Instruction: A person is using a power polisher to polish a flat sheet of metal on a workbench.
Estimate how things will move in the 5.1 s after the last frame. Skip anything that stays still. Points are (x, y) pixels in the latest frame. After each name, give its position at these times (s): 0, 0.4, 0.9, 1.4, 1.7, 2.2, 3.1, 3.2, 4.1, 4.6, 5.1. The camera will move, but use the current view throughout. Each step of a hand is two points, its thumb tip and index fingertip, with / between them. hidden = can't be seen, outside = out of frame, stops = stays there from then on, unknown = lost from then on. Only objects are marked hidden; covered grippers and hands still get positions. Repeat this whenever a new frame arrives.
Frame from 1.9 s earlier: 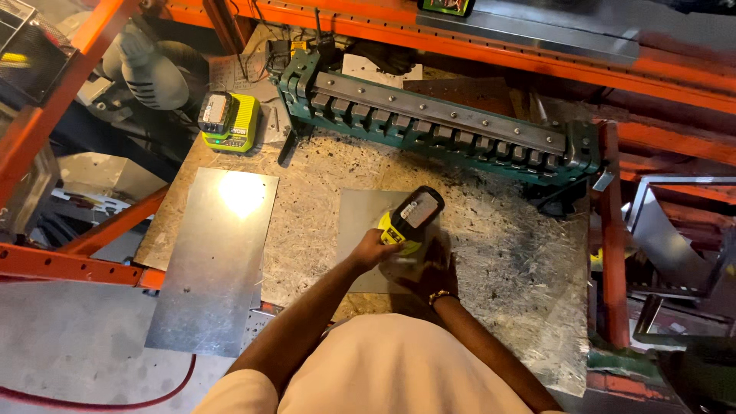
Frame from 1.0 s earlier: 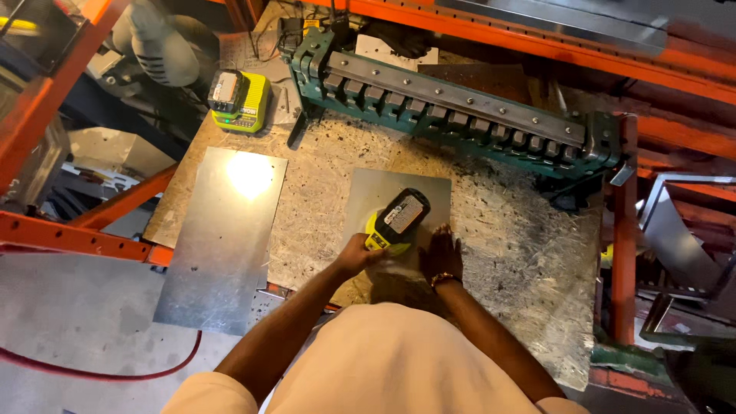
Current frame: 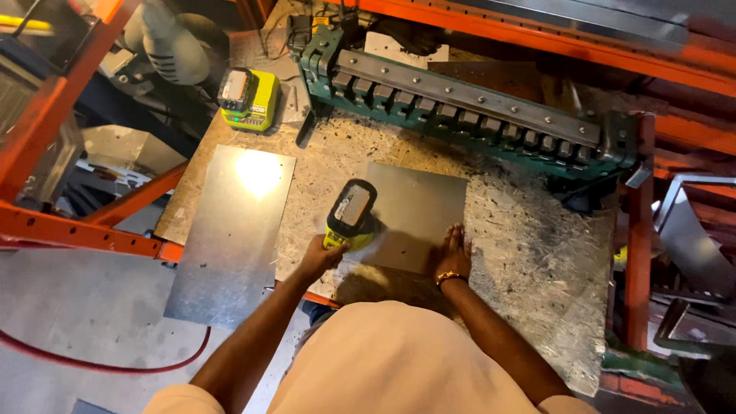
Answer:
yellow and black cordless polisher: (350, 217) (379, 234) (410, 231) (429, 219) (417, 196) (406, 206) (369, 193) (376, 194) (356, 210) (358, 237) (369, 260)
square dull metal sheet: (409, 219) (409, 220) (410, 219) (408, 220) (407, 226) (398, 225) (394, 242) (390, 245) (395, 240) (398, 233) (401, 232)
left hand: (353, 244)/(343, 256) (380, 267)/(373, 270) (410, 259)/(404, 262) (427, 245)/(422, 245) (417, 220)/(408, 222) (401, 235)/(395, 237) (373, 218)/(364, 225) (378, 219)/(369, 226) (359, 236)/(352, 244) (359, 267)/(346, 280) (368, 290)/(362, 293)
right hand: (436, 245)/(452, 227) (432, 244)/(451, 226) (437, 248)/(451, 230) (442, 260)/(447, 239) (440, 268)/(444, 248) (433, 228)/(431, 212) (412, 272)/(427, 248) (411, 269)/(417, 254) (403, 258)/(414, 224) (406, 252)/(420, 220) (414, 245)/(418, 221)

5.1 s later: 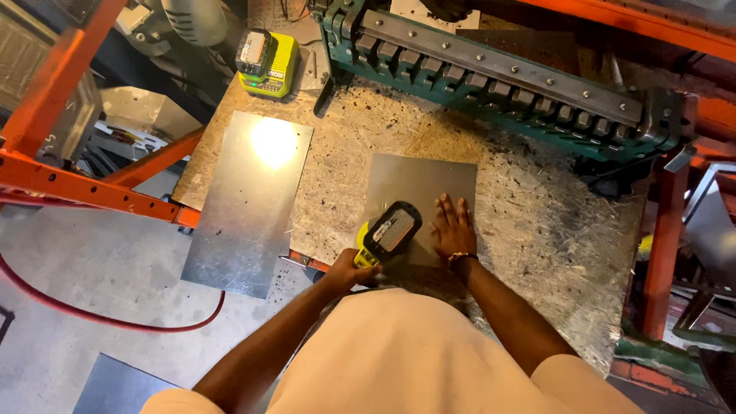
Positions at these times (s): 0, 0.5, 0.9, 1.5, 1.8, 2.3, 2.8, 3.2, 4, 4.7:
yellow and black cordless polisher: (385, 237) (398, 198) (415, 185) (407, 157) (401, 184) (422, 211) (411, 234) (432, 228) (417, 186) (397, 157)
left hand: (383, 268)/(377, 270) (398, 227)/(389, 232) (413, 212)/(403, 218) (409, 184)/(398, 195) (402, 212)/(394, 218) (419, 242)/(415, 244) (406, 266)/(401, 265) (420, 259)/(416, 258) (416, 216)/(406, 221) (399, 185)/(388, 195)
right hand: (431, 225)/(437, 200) (436, 226)/(438, 207) (431, 235)/(438, 203) (419, 236)/(441, 201) (424, 231)/(441, 199) (431, 220)/(440, 213) (450, 232)/(438, 199) (440, 240)/(438, 211) (439, 227)/(436, 194) (454, 236)/(437, 205)

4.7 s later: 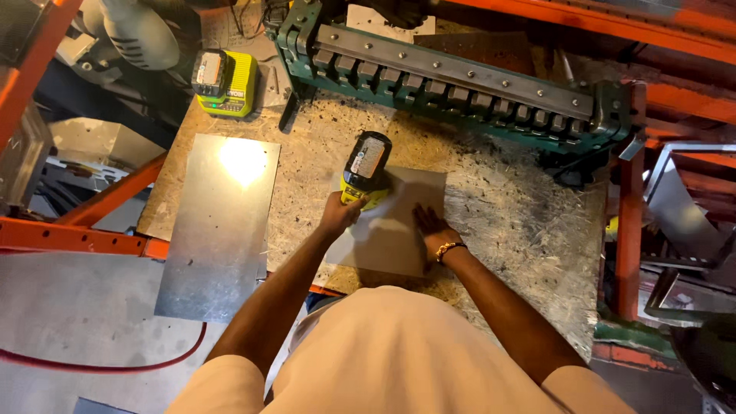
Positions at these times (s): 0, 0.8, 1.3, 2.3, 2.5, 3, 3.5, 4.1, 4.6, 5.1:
yellow and black cordless polisher: (365, 171) (404, 176) (428, 178) (384, 171) (362, 157) (332, 182) (338, 215) (356, 235) (390, 216) (407, 201)
left hand: (370, 199)/(360, 210) (407, 201)/(398, 205) (428, 202)/(420, 201) (384, 197)/(373, 203) (368, 179)/(359, 188) (338, 206)/(332, 215) (342, 247)/(332, 257) (357, 267)/(351, 269) (387, 244)/(378, 248) (406, 226)/(397, 228)
right hand: (430, 243)/(410, 214) (426, 267)/(429, 224) (438, 250)/(430, 225) (433, 270)/(435, 234) (431, 271)/(433, 233) (430, 270)/(433, 233) (446, 256)/(433, 226) (428, 267)/(432, 224) (423, 267)/(435, 224) (424, 262)/(434, 224)

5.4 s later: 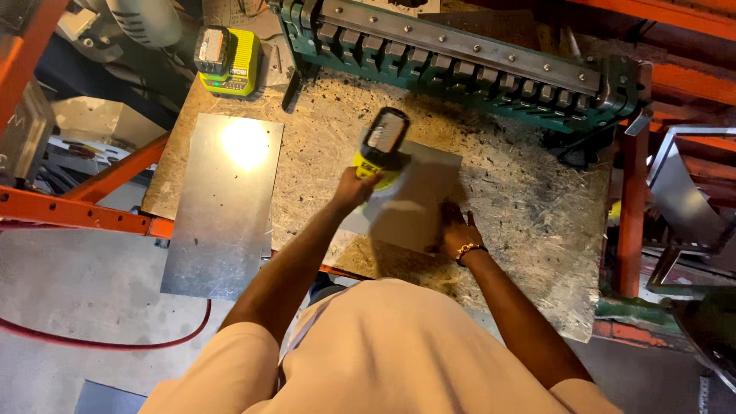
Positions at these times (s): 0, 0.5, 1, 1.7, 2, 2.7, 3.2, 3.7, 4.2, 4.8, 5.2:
yellow and black cordless polisher: (381, 149) (374, 163) (429, 163) (407, 144) (390, 133) (392, 181) (432, 158) (412, 173) (395, 209) (366, 175) (367, 148)
square dull metal sheet: (401, 194) (403, 193) (391, 190) (397, 189) (396, 192) (392, 195) (393, 196) (394, 193) (397, 193) (396, 209) (390, 216)
left hand: (385, 171)/(377, 183) (378, 187)/(370, 196) (426, 183)/(418, 187) (411, 169)/(399, 173) (395, 156)/(386, 165) (392, 211)/(385, 216) (436, 181)/(427, 187) (414, 202)/(406, 212) (388, 240)/(380, 241) (364, 202)/(364, 207) (371, 173)/(363, 178)
right hand: (444, 243)/(443, 207) (431, 243)/(439, 205) (426, 242)/(438, 205) (434, 248)/(438, 203) (433, 248)/(438, 207) (426, 248)/(437, 203) (442, 226)/(438, 207) (433, 245)/(437, 207) (422, 255)/(439, 216) (382, 281)/(401, 252) (402, 239)/(412, 206)

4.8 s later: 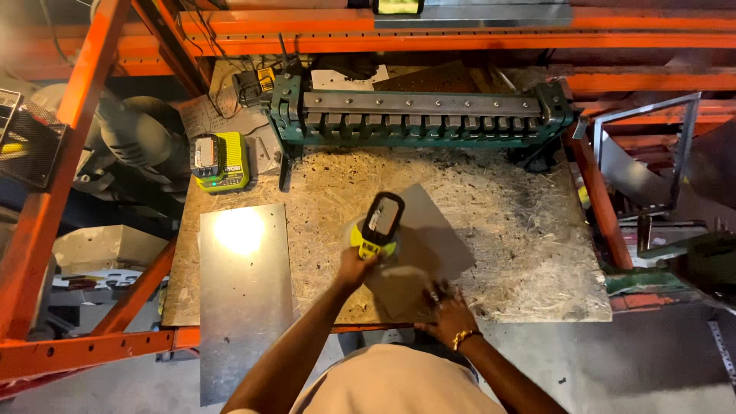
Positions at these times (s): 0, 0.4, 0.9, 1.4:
yellow and black cordless polisher: (377, 228) (369, 204) (371, 250) (389, 290)
left hand: (384, 253)/(382, 257) (379, 225)/(373, 231) (383, 277)/(376, 284) (393, 325)/(389, 328)
right hand: (416, 322)/(424, 289) (419, 277)/(419, 244) (416, 274)/(418, 242) (417, 268)/(417, 241)

